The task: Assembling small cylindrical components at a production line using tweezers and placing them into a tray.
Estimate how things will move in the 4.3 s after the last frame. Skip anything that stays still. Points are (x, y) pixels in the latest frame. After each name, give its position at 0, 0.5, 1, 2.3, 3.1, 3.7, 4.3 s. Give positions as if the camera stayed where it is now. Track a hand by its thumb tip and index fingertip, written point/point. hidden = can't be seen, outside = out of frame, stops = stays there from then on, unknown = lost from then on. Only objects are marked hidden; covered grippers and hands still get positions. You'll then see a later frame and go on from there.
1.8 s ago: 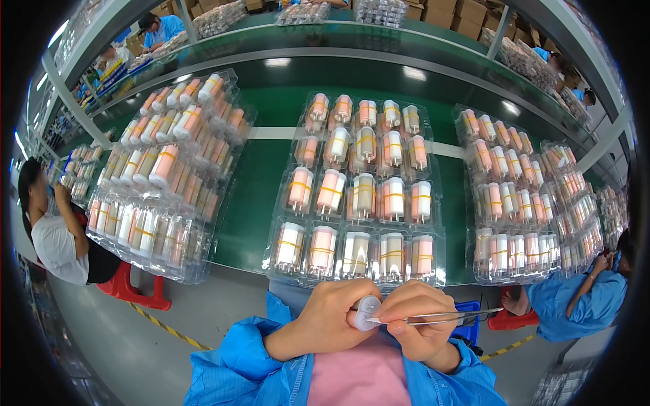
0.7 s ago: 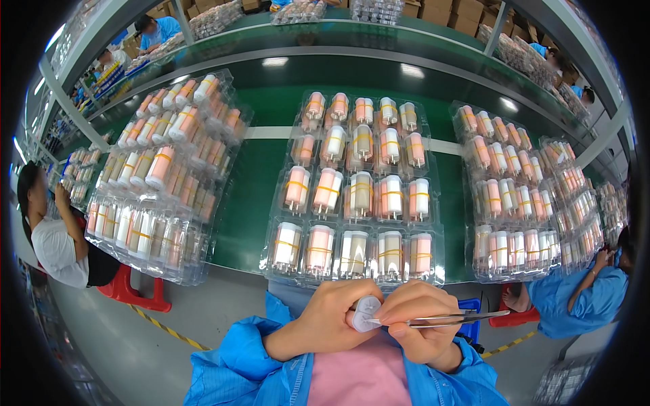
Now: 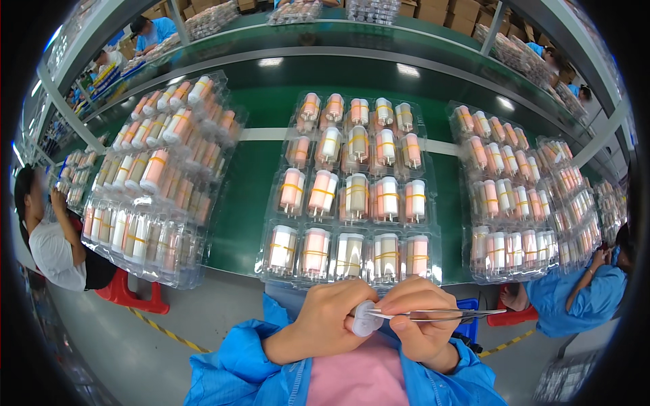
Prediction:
metal tweezers: (435, 315) (434, 316) (434, 315) (442, 315) (449, 304) (436, 319) (436, 312)
left hand: (378, 314)/(371, 306) (378, 315)/(371, 306) (379, 316)/(370, 308) (374, 308)/(371, 304) (386, 317)/(378, 291) (382, 313)/(375, 294) (381, 312)/(373, 293)
right hand: (383, 318)/(386, 308) (379, 319)/(385, 309) (379, 316)/(383, 311) (391, 317)/(397, 307) (402, 314)/(402, 301) (377, 322)/(381, 313) (375, 317)/(380, 312)

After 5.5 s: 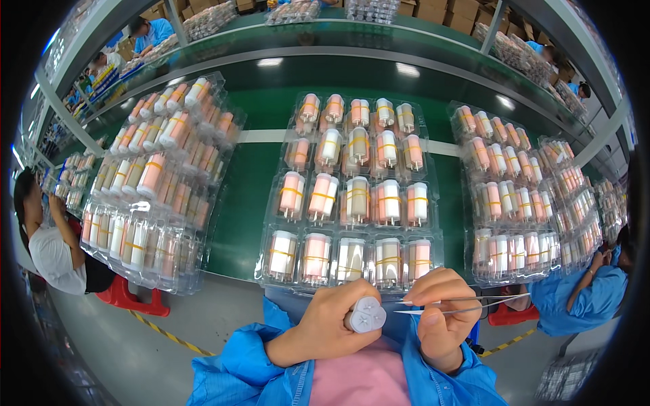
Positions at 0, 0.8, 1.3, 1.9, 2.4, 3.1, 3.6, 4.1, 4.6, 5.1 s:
metal tweezers: (459, 303) (456, 298) (457, 305) (461, 288) (474, 238) (467, 238) (474, 247) (486, 280) (428, 302) (422, 293)
rubber-banded bundle of cylinders: (365, 316) (362, 304) (369, 306) (379, 303) (332, 249) hidden hidden (297, 144) stops
rubber-banded bundle of cylinders: (328, 147) (328, 147) (328, 147) (328, 147) (328, 147) (328, 147) (334, 158) (351, 305) (365, 317) (364, 313)
left hand: (381, 321)/(375, 307) (390, 324)/(385, 304) (397, 325)/(386, 301) (385, 319)/(389, 279) (349, 259)/(343, 219) (317, 138)/(299, 128) (347, 183)/(331, 133) (371, 315)/(372, 290) (377, 327)/(377, 305) (381, 318)/(375, 301)
right hand: (420, 314)/(418, 296) (431, 309)/(420, 286) (432, 318)/(421, 291) (432, 295)/(426, 274) (452, 228)/(453, 222) (446, 229)/(444, 224) (452, 240)/(452, 230) (470, 282)/(462, 266) (379, 319)/(379, 303) (371, 309)/(374, 297)

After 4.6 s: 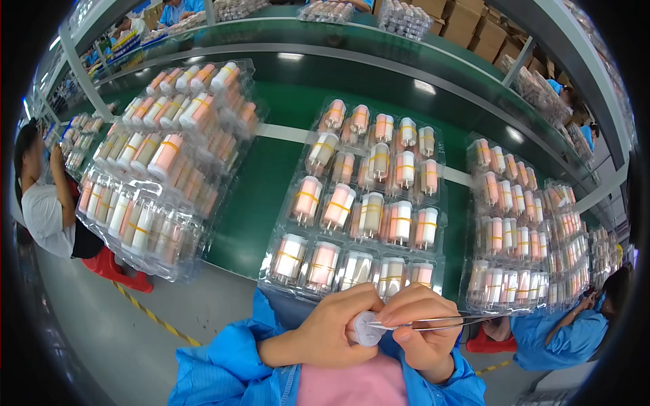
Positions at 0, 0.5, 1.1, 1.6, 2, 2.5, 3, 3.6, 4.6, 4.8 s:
metal tweezers: (432, 323) (426, 314) (427, 313) (430, 314) (435, 323) (417, 329) (440, 323) (432, 338) (440, 324) (440, 326)
rubber-banded bundle of cylinders: (365, 329) (364, 324) (364, 326) (364, 328) (363, 329) (364, 324) (367, 324) (370, 323) (375, 313) (375, 312)
left hand: (375, 340)/(378, 319) (379, 332)/(376, 315) (377, 334)/(377, 315) (377, 336)/(380, 319) (377, 334)/(378, 318) (378, 324)/(375, 311) (377, 327)/(376, 311) (381, 333)/(383, 308) (381, 324)/(386, 292) (381, 324)/(386, 291)
right hand: (384, 334)/(386, 318) (377, 324)/(381, 312) (378, 322)/(382, 313) (379, 324)/(384, 317) (372, 326)/(379, 318) (378, 327)/(384, 318) (392, 327)/(398, 314) (382, 327)/(391, 317) (388, 323)/(395, 313) (389, 323)/(394, 314)

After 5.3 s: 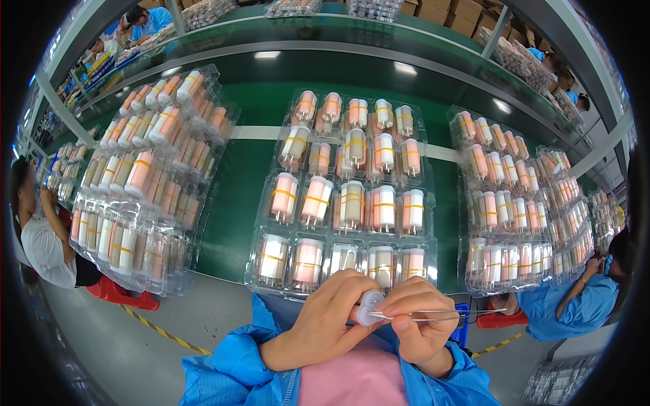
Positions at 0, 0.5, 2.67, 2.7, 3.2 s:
metal tweezers: (435, 315) (436, 315) (435, 325) (442, 318) (442, 327)

